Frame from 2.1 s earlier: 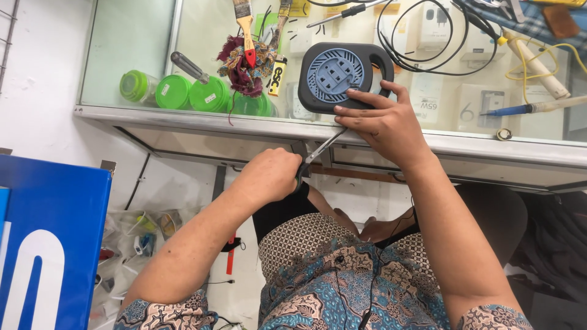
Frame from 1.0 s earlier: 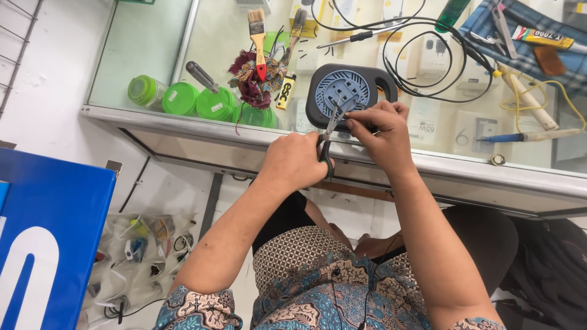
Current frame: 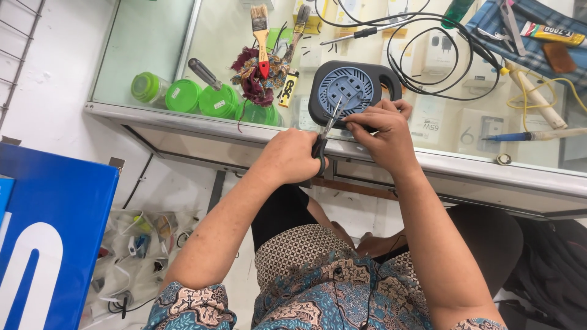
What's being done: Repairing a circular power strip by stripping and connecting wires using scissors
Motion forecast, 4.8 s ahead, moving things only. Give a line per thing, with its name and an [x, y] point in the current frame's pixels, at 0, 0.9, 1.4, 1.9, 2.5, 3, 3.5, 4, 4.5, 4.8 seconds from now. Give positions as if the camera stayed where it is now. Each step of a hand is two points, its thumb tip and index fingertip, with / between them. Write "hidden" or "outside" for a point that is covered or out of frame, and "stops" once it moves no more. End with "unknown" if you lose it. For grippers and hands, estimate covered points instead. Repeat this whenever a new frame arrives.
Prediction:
black and green handled scissors: [325, 134] [323, 135] [304, 101] [338, 91] [338, 94] [339, 95] [333, 96] [354, 101] [353, 109] [352, 110]
left hand: [313, 158]/[312, 157] [328, 164]/[322, 166] [327, 121]/[320, 95] [363, 104]/[356, 95] [362, 109]/[353, 103] [364, 111]/[352, 108] [363, 110]/[352, 101] [368, 112]/[362, 103] [370, 115]/[362, 109] [371, 115]/[360, 110]
right hand: [347, 124]/[345, 123] [347, 123]/[345, 122] [358, 113]/[357, 110] [367, 112]/[366, 109] [386, 106]/[380, 107] [391, 104]/[385, 106] [383, 104]/[378, 105] [385, 104]/[380, 108] [389, 99]/[378, 109] [390, 98]/[379, 107]

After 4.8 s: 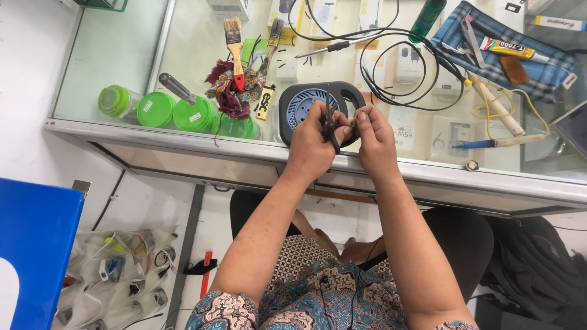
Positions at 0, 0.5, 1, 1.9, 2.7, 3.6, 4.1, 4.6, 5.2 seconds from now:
black and green handled scissors: [328, 123] [328, 123] [328, 123] [237, 108] [252, 127] [264, 122] stops
yellow lighter: [264, 103] [264, 103] [264, 103] [264, 103] [264, 103] [267, 81] [230, 36] hidden hidden
black and blue circular power strip: [317, 111] [317, 110] [318, 110] [317, 115] [317, 115] [320, 115] [322, 113] [347, 113] [346, 112]
left hand: [346, 128]/[336, 124] [345, 128]/[333, 125] [346, 129]/[334, 124] [219, 126]/[207, 104] [250, 141]/[235, 115] [271, 87]/[259, 83] [239, 39]/[235, 28] [352, 91]/[340, 102] [353, 92]/[340, 109]
right hand: [364, 111]/[354, 120] [364, 111]/[354, 119] [369, 111]/[358, 119] [335, 124]/[333, 126] [339, 123]/[335, 125] [344, 119]/[341, 121] [348, 117]/[344, 119] [375, 105]/[367, 105] [376, 111]/[364, 122]

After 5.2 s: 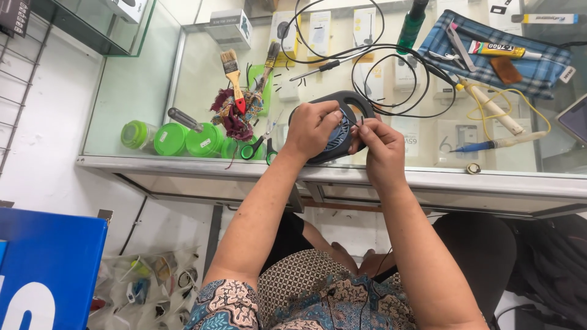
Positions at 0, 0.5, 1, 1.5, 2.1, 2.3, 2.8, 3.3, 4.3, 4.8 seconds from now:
left hand: [340, 109]/[331, 125] [339, 128]/[329, 140] [333, 125]/[329, 139] stops
right hand: [363, 124]/[353, 136] [344, 142]/[346, 154] [348, 139]/[350, 156] [349, 140]/[350, 155] [349, 139]/[349, 154] stops

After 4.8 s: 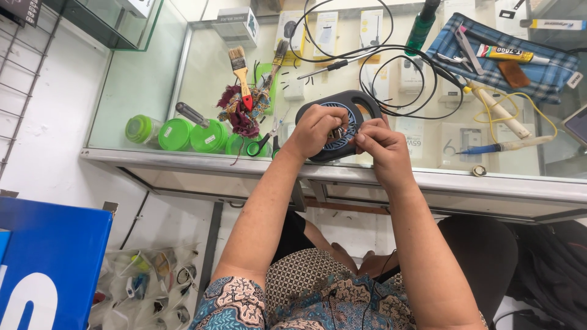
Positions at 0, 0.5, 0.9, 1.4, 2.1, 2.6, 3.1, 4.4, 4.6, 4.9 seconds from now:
yellow lighter: [336, 134] [313, 109] [265, 117] [327, 147] [251, 96] [305, 129] [315, 121] [313, 131] [320, 118] [333, 152]
black and blue circular power strip: [338, 126] [337, 126] [330, 128] [334, 125] [330, 128] [326, 130] [328, 128] [328, 125] stops
left hand: [343, 120]/[339, 136] [308, 86]/[326, 100] [283, 111]/[283, 108] [332, 136]/[338, 126] [259, 102]/[222, 39] [327, 132]/[332, 121] [338, 128]/[339, 123] [317, 138]/[305, 117] [333, 121]/[336, 108] [331, 131]/[345, 158]
right hand: [355, 135]/[356, 149] [357, 131]/[356, 146] [356, 134]/[356, 145] [353, 133]/[356, 146] [352, 134]/[349, 142] [344, 144]/[338, 126] [345, 140]/[358, 125] [353, 132]/[354, 125] [362, 129]/[362, 120] [361, 139]/[373, 126]

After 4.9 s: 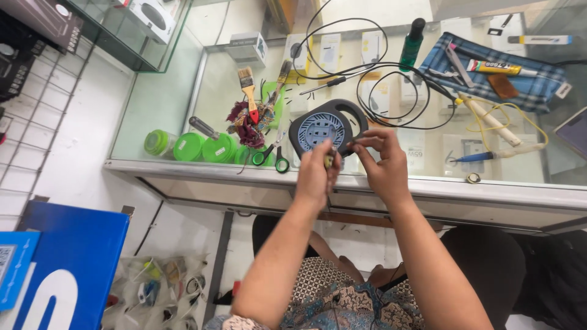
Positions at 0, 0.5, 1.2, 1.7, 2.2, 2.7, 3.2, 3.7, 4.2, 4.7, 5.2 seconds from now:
yellow lighter: [328, 160] [315, 189] [318, 188] [319, 188] [319, 188] [319, 187] [317, 187] [315, 186] [318, 186] [320, 186] [309, 184]
left hand: [327, 141]/[340, 166] [309, 173]/[323, 195] [311, 175]/[327, 196] [315, 176]/[326, 196] [316, 177]/[327, 196] [315, 175]/[327, 195] [313, 174]/[325, 194] [312, 175]/[324, 194] [314, 174]/[326, 194] [317, 176]/[328, 195] [302, 175]/[318, 187]
right hand: [354, 148]/[364, 136] [329, 173]/[329, 173] [328, 179]/[330, 176] stops

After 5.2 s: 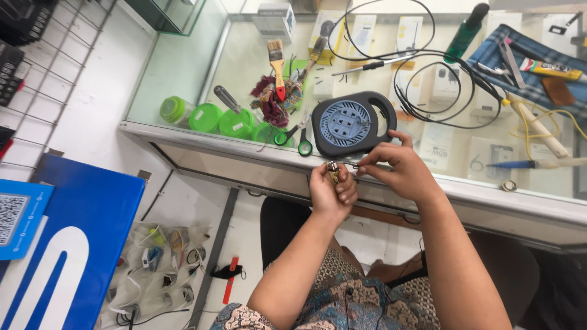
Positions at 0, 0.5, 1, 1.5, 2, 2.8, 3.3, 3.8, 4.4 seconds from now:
yellow lighter: [333, 172] [258, 129] [256, 136] stops
left hand: [326, 162]/[341, 177] [263, 137]/[257, 125] [296, 140]/[301, 136] [316, 151]/[320, 149] [353, 159]/[356, 155] [324, 146]/[314, 120] [364, 141]/[369, 137] [391, 97]/[387, 96] [389, 75]/[380, 72]
right hand: [359, 169]/[361, 166] [359, 167]/[361, 162] [364, 164]/[365, 161] [364, 163]/[364, 160] [367, 164]/[365, 161] [381, 151]/[374, 138] [389, 140]/[388, 136] [387, 150]/[388, 144] [406, 135]/[407, 132]

